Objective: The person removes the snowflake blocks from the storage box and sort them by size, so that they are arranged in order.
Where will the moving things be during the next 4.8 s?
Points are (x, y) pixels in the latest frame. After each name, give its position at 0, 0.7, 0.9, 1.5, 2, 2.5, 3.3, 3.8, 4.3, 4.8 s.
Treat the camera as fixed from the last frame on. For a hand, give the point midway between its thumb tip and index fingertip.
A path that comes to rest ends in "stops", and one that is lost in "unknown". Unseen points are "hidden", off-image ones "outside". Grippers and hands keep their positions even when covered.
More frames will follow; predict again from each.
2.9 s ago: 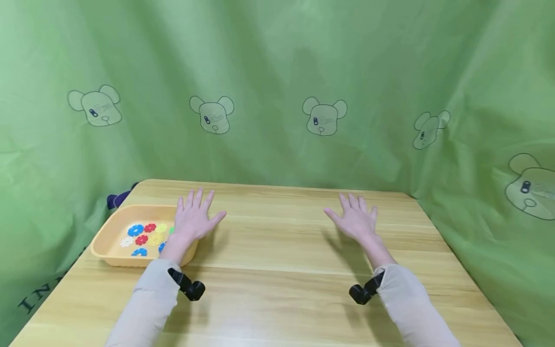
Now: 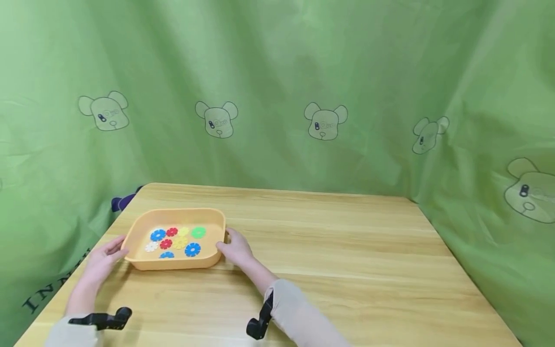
orange plastic storage box: (174, 238) (209, 240) (222, 241) (249, 245) stops
large blue snowflake block: (193, 250) (224, 252) (235, 252) (261, 258) (265, 258) (264, 258) (264, 258) (263, 257) (264, 257) (266, 246)
large yellow snowflake block: (180, 242) (211, 244) (223, 245) (248, 249) stops
large green snowflake block: (199, 232) (228, 234) (239, 235) (264, 239) stops
large blue snowflake block: (158, 235) (188, 235) (200, 236) (225, 238) stops
right hand: (237, 234) (270, 237) (282, 239) (307, 246) (311, 247) (313, 237) (279, 233) (277, 255) (278, 255) (282, 240)

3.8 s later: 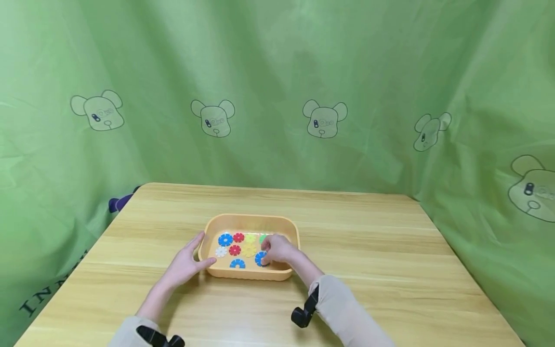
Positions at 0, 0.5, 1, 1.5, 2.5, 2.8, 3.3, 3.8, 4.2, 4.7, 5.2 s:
large blue snowflake block: (262, 258) (262, 258) (264, 248) (283, 229) (317, 247) stops
right hand: (276, 255) (276, 256) (281, 241) (301, 224) (333, 242) (332, 243) (333, 241) (323, 222) (298, 215) (267, 228) (261, 242)

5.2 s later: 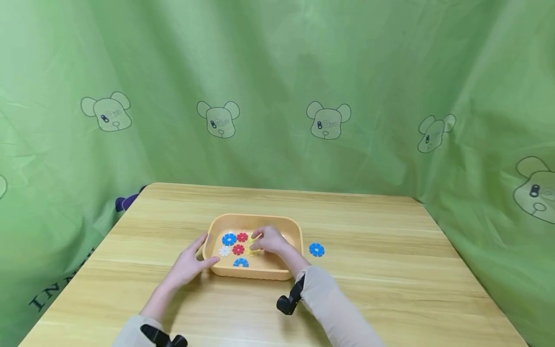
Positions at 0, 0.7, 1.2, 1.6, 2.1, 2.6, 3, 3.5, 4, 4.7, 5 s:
large yellow snowflake block: (253, 250) (252, 249) (252, 249) (255, 250) (266, 242) (290, 228) (320, 233) (334, 247) stops
right hand: (265, 242) (265, 248) (269, 250) (270, 247) (280, 236) (306, 222) (335, 227) (349, 242) (349, 245) (348, 240) (341, 230)

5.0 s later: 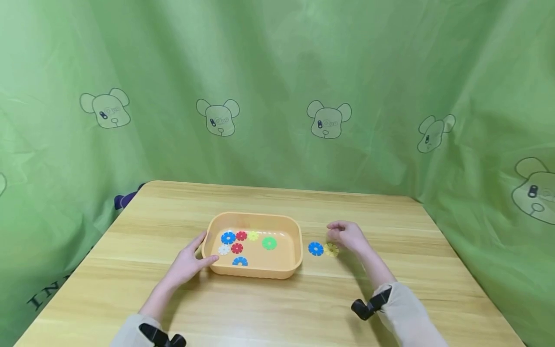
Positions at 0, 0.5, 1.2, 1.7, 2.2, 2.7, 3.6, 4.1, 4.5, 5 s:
large green snowflake block: (270, 243) (270, 243) (270, 243) (269, 242) (267, 244) (265, 245) (285, 231) (322, 231) (340, 239) (350, 249)
right hand: (340, 229) (314, 219) (281, 228) (282, 239) (282, 242) (280, 239) (300, 224) (337, 226) (355, 233) (364, 243)

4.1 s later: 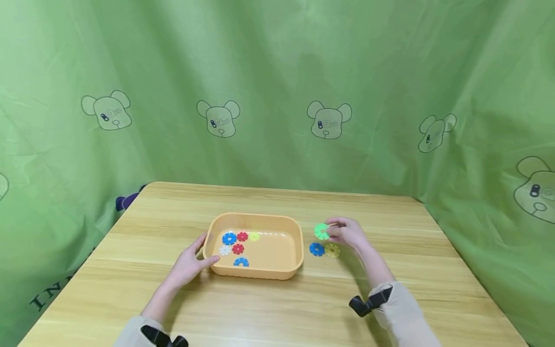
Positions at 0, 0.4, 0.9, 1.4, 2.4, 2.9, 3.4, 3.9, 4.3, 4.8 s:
large green snowflake block: (323, 231) (341, 239) (351, 250) stops
right hand: (337, 226) (356, 233) (365, 243) (365, 246) (346, 228) (320, 218) (287, 218) (252, 221) (242, 226) (244, 237)

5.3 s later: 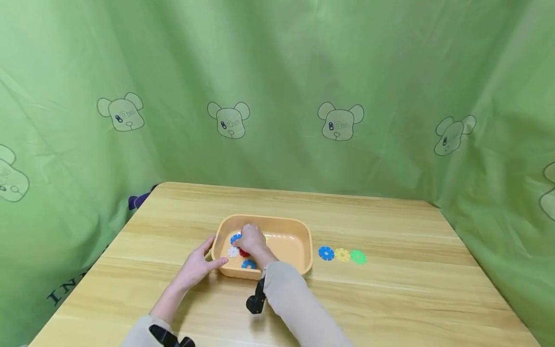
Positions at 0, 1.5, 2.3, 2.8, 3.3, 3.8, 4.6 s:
large blue snowflake block: (238, 240) (251, 233) (306, 235) (350, 239) (376, 252) (378, 259) (378, 259)
right hand: (252, 243) (266, 228) (322, 231) (366, 237) (390, 248) (395, 256) (392, 251)

